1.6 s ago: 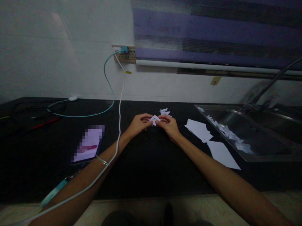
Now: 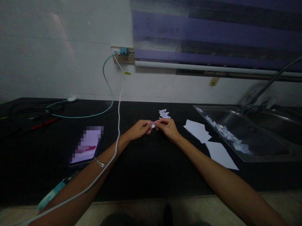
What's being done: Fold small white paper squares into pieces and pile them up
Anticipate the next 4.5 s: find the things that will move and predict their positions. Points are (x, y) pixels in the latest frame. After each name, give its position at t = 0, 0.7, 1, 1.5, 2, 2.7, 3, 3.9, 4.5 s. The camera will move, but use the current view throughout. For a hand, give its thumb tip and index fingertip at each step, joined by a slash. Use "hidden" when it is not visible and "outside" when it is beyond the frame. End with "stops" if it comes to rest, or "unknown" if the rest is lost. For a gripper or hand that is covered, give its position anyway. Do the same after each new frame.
small folded white paper boat: (153, 126) (154, 118) (151, 122) (151, 126) (154, 125) (155, 125) (154, 121) stops
left hand: (154, 123)/(150, 132) (150, 114)/(155, 127) (150, 115)/(153, 129) (153, 124)/(150, 130) (154, 127)/(153, 129) (155, 125)/(154, 129) (156, 119)/(151, 133) (154, 120)/(151, 133) (154, 120)/(151, 131)
right hand: (153, 123)/(155, 125) (156, 118)/(155, 118) (151, 123)/(149, 123) (151, 128)/(151, 127) (152, 128)/(153, 129) (154, 126)/(156, 132) (154, 123)/(152, 125) stops

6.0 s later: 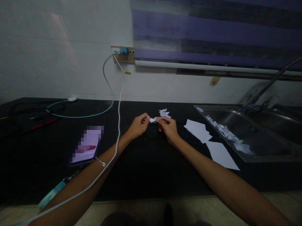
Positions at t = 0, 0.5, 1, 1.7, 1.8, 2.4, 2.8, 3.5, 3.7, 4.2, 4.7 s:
left hand: (151, 117)/(149, 122) (153, 119)/(151, 123) (156, 124)/(154, 126) (153, 117)/(152, 119) (154, 116)/(152, 119) (153, 115)/(150, 116) (155, 120)/(153, 125) (154, 117)/(155, 126) (157, 117)/(155, 127) (154, 114)/(157, 118) (153, 117)/(156, 122)
right hand: (156, 119)/(155, 120) (153, 124)/(154, 124) (155, 124)/(155, 126) (159, 118)/(160, 120) (159, 119)/(160, 120) (160, 119)/(161, 120) (158, 119)/(159, 120) (157, 121)/(159, 121) (155, 121)/(158, 123) (157, 120)/(158, 122) (156, 123)/(154, 121)

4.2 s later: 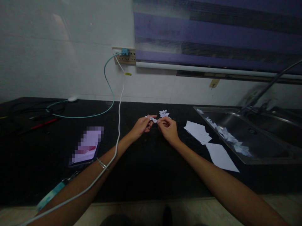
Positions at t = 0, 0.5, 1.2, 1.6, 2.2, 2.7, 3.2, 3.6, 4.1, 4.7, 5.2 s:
small folded white paper boat: (152, 120) (153, 123) (153, 126) (154, 126) (154, 125) (153, 125) (151, 122) (152, 124) (152, 124) (164, 112) (171, 110)
left hand: (154, 115)/(157, 119) (153, 118)/(156, 123) (156, 124)/(157, 130) (153, 121)/(157, 127) (156, 123)/(155, 128) (156, 125)/(155, 132) (154, 120)/(150, 130) (155, 123)/(154, 132) (157, 128)/(155, 132) stops
right hand: (157, 121)/(158, 123) (156, 124)/(154, 122) (152, 130)/(155, 133) (153, 128)/(156, 132) (153, 127)/(156, 131) (152, 126)/(152, 128) (154, 122)/(156, 124) (152, 124)/(154, 125) (154, 125)/(155, 124) (166, 114)/(166, 115) (177, 111)/(175, 110)

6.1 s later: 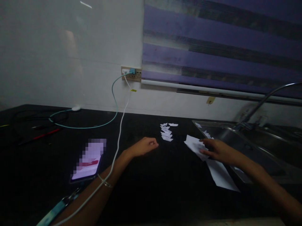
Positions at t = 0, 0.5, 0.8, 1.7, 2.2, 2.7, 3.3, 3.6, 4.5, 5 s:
white paper sheet: (222, 176) (225, 182) (227, 188) (228, 191) (233, 194) (233, 175) (213, 176) (157, 155) (154, 143) (156, 145)
stack of white paper sheets: (222, 176) (223, 181) (226, 185) (224, 180) (225, 178) (218, 173) stops
left hand: (159, 146)/(156, 149) (160, 147)/(156, 150) (161, 149)/(157, 152) (162, 150)/(156, 153) (161, 148)/(155, 152) (160, 148)/(156, 152) (158, 138)/(157, 150) (154, 133)/(157, 146) (158, 143)/(153, 141) (158, 137)/(155, 141)
right hand: (200, 150)/(197, 142) (215, 180)/(211, 166) (216, 181)/(216, 168) (219, 178)/(221, 167) (220, 179)/(223, 168) (222, 176)/(227, 166) (208, 157)/(212, 151) (162, 147)/(162, 139) (155, 138)/(157, 142) (155, 138)/(156, 139)

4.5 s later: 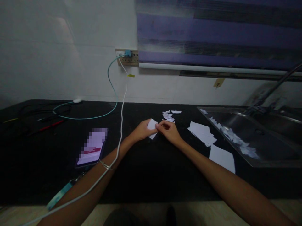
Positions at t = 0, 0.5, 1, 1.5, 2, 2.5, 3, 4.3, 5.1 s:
white paper sheet: (152, 128) (155, 130) (154, 126) (154, 129) (155, 128) (155, 128) (159, 126) (157, 125) (159, 123)
left hand: (160, 130)/(155, 128) (159, 124)/(156, 128) (157, 122)/(154, 125) (159, 126)/(158, 130) (159, 125)/(159, 127) (160, 125)/(159, 133) (160, 127)/(149, 135) (159, 122)/(157, 131) (157, 122)/(155, 119)
right hand: (156, 124)/(158, 129) (156, 125)/(158, 126) (157, 124)/(158, 128) (157, 125)/(158, 128) (158, 124)/(159, 130) (158, 123)/(160, 131) (161, 121)/(164, 130) (155, 127)/(157, 128) (158, 125)/(157, 122)

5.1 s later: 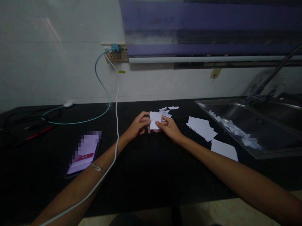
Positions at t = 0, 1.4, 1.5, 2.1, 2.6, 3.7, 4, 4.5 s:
white paper sheet: (155, 121) (156, 123) (156, 123) (155, 124) (153, 126) (154, 128) (154, 127) (155, 125)
left hand: (153, 120)/(151, 117) (156, 119)/(153, 130) (156, 119)/(153, 129) (157, 121)/(153, 129) (157, 123)/(155, 131) (156, 121)/(151, 132) stops
right hand: (154, 123)/(153, 120) (159, 118)/(157, 117) (160, 116)/(157, 118) (153, 124)/(156, 121) (152, 127)/(155, 123) (153, 122)/(154, 125) (153, 120)/(155, 124) (154, 119)/(156, 123)

